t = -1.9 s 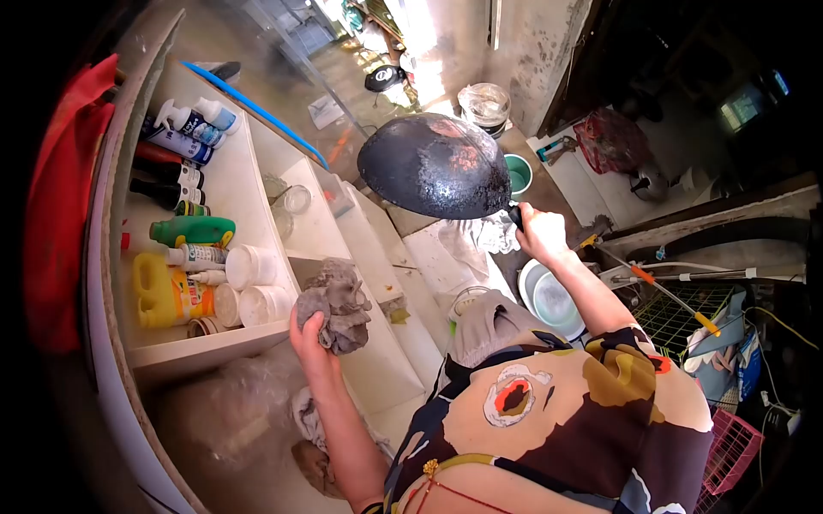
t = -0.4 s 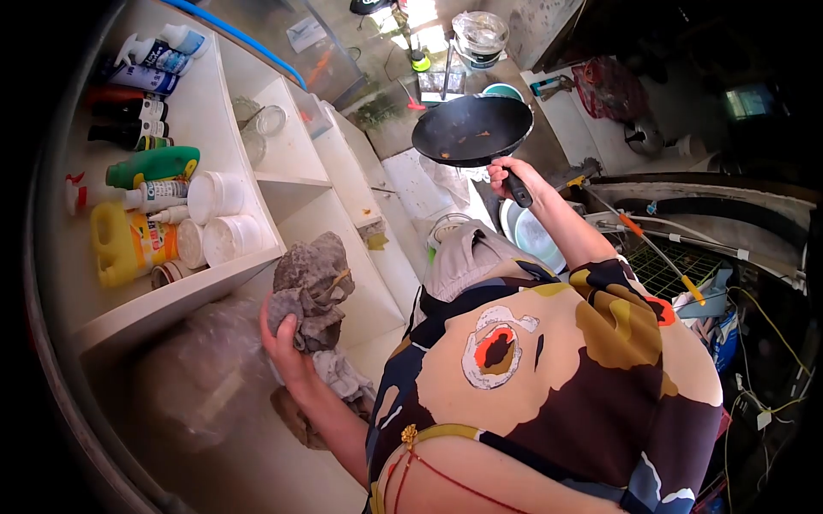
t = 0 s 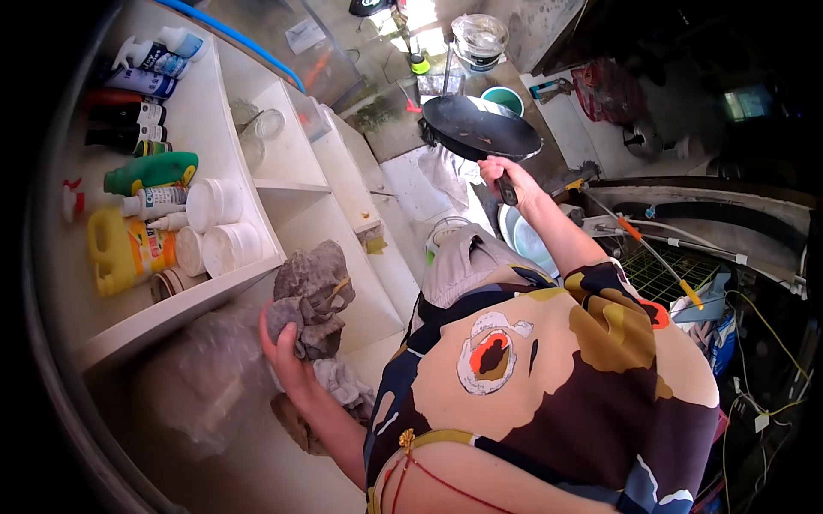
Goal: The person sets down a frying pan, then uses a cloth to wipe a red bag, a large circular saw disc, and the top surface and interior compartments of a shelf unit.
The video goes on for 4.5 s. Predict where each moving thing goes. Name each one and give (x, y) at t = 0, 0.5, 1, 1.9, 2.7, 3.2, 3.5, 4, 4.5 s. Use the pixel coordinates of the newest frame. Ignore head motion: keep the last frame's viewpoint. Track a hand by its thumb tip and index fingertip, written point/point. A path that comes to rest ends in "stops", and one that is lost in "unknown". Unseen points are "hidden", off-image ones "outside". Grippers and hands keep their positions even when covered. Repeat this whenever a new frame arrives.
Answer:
black frying pan: (481, 127) (464, 83) (447, 80) (486, 118) (477, 119) (475, 122) (477, 123) (478, 125) (482, 130)
right hand: (487, 156)/(486, 161) (485, 151)/(489, 152) (477, 141)/(477, 144) (492, 134)/(500, 140) (481, 155)/(488, 159) (485, 158)/(489, 162) (488, 158)/(494, 162) (489, 158)/(495, 161) (493, 149)/(500, 152)

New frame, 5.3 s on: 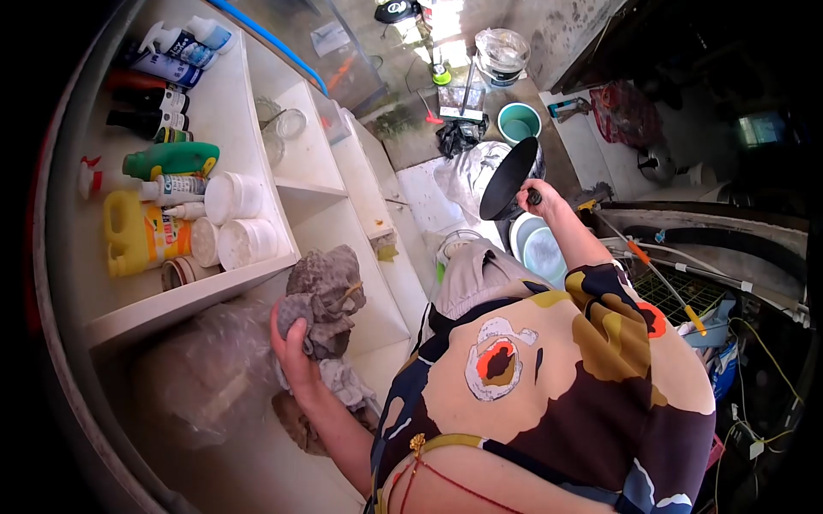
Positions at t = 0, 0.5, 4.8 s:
black frying pan: (509, 177) (509, 186) (429, 160)
right hand: (520, 185)/(525, 187) (521, 193)/(525, 195) (462, 224)/(450, 218)

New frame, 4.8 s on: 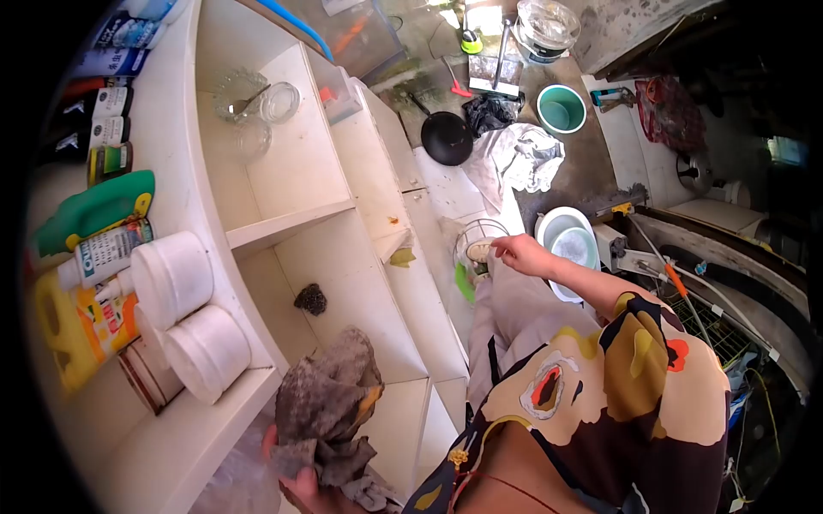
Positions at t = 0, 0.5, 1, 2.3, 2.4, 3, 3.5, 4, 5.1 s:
left hand: (304, 471)/(269, 424) (306, 462)/(276, 413) (315, 441)/(292, 405) unknown
right hand: (506, 255)/(491, 244) (465, 310)/(443, 299) (392, 439)/(337, 432) unknown

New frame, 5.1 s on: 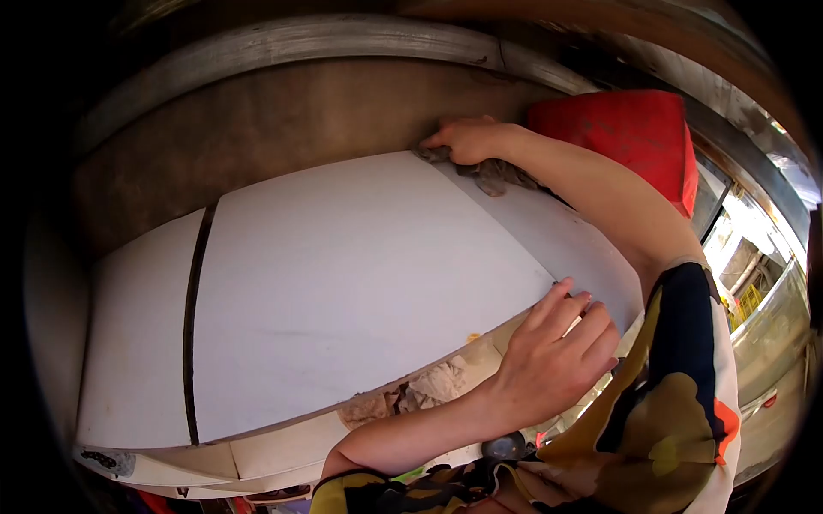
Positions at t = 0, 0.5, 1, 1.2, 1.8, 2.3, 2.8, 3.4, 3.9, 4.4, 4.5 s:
gray-brown cleaning cloth: (478, 168) (482, 170) (530, 204) (598, 245) (544, 219) (573, 232) (573, 232) (573, 232) (535, 223) (683, 135) (648, 139)
red bag with yellow print: (624, 135) (624, 135) (624, 135) (624, 135) (624, 135) (616, 153) (638, 164) (674, 180) (674, 180) (638, 177) (640, 183)
left hand: (602, 361)/(606, 327) (605, 365)/(610, 329) (607, 368)/(609, 326) (604, 371)/(610, 327) (601, 369)/(606, 326) (599, 366)/(603, 325) (593, 366)/(605, 325) (538, 422)/(574, 349) (521, 254)/(551, 158) (559, 138)/(561, 98) (567, 137)/(560, 115)
right hand: (461, 153)/(422, 147) (473, 152)/(434, 149) (543, 208)/(511, 188) (616, 256)/(587, 229) (572, 230)/(550, 187) (646, 123)/(660, 106) (703, 158)/(705, 154) (692, 170)/(709, 136) (571, 262)/(559, 213) (699, 166)/(715, 135) (664, 189)/(674, 152)

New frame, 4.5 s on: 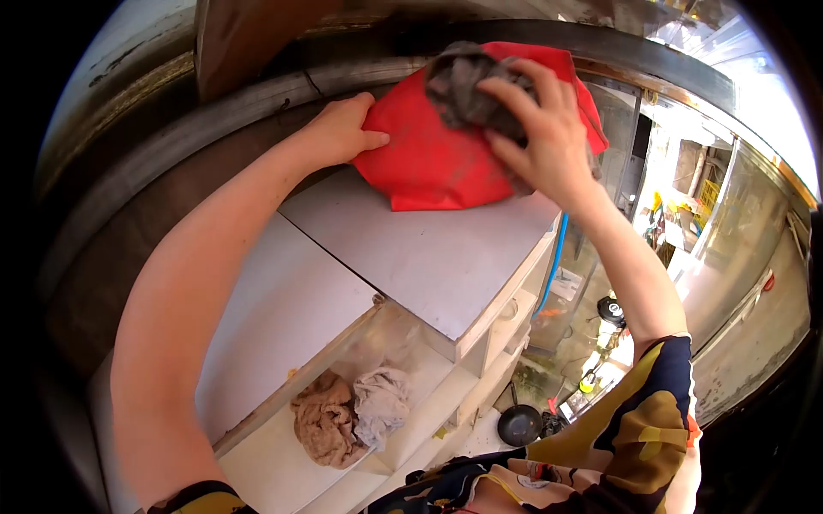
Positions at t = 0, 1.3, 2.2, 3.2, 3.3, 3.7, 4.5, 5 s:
gray-brown cleaning cloth: (473, 90) (463, 71) (392, 111) (602, 81) (605, 88) (596, 89) (533, 63) (513, 80)
red bag with yellow print: (463, 144) (429, 136) (447, 134) (484, 128) (475, 124) (497, 130) (471, 133) (484, 129)
left hand: (381, 135)/(376, 115) (479, 187)/(476, 179) (464, 218)/(471, 198) (351, 164)/(361, 161) (335, 143)/(335, 140) (502, 101)/(512, 79) (419, 75)/(422, 61) (370, 66)/(390, 49)
right hand: (500, 135)/(485, 91) (474, 91)/(448, 69) (398, 103)/(371, 95) (593, 49)/(584, 32) (597, 58)/(580, 41) (581, 55)/(556, 39) (536, 60)/(519, 40) (519, 119)/(525, 78)

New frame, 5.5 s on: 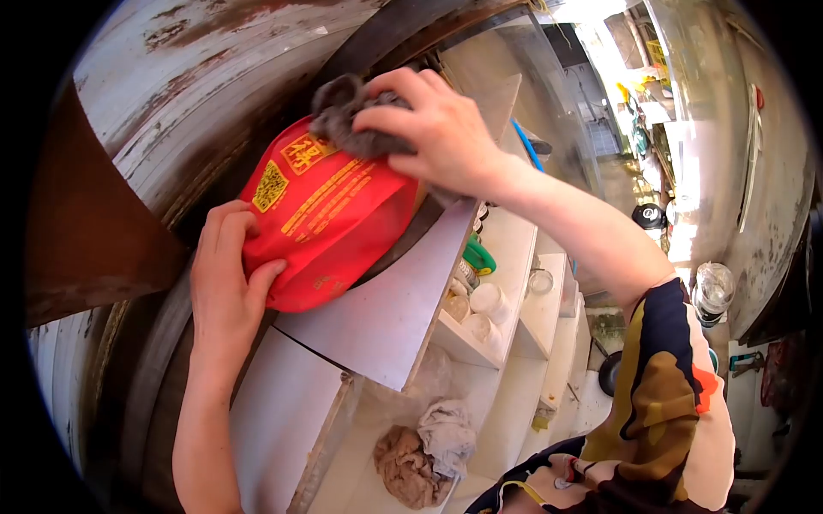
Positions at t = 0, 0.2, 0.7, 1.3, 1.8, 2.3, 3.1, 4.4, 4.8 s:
gray-brown cleaning cloth: (360, 120) (442, 92) (458, 141) (435, 129) (449, 133) (411, 132) (392, 142) (427, 168) (446, 167)
red bag with yellow print: (328, 212) (335, 202) (330, 229) (336, 232) (311, 252) (329, 235) (313, 255) (315, 254) (320, 251)
large dark circular saw disc: (401, 242) (401, 242) (413, 277) (409, 282) (391, 301) (394, 299) (411, 287) hidden hidden
left hand: (268, 265)/(252, 225) (237, 290)/(230, 270) (190, 313)/(199, 276) (215, 248)/(228, 244) (171, 320)/(194, 304) (293, 364)/(264, 321) (276, 406)/(280, 382) (210, 309)/(225, 312) (202, 270)/(243, 266)
right hand: (395, 151)/(363, 125) (456, 101)/(440, 74) (457, 134)/(434, 116) (434, 151)/(428, 124) (443, 136)/(435, 111) (415, 144)/(406, 128) (380, 151)/(387, 134) (444, 187)/(417, 162) (454, 184)/(428, 159)

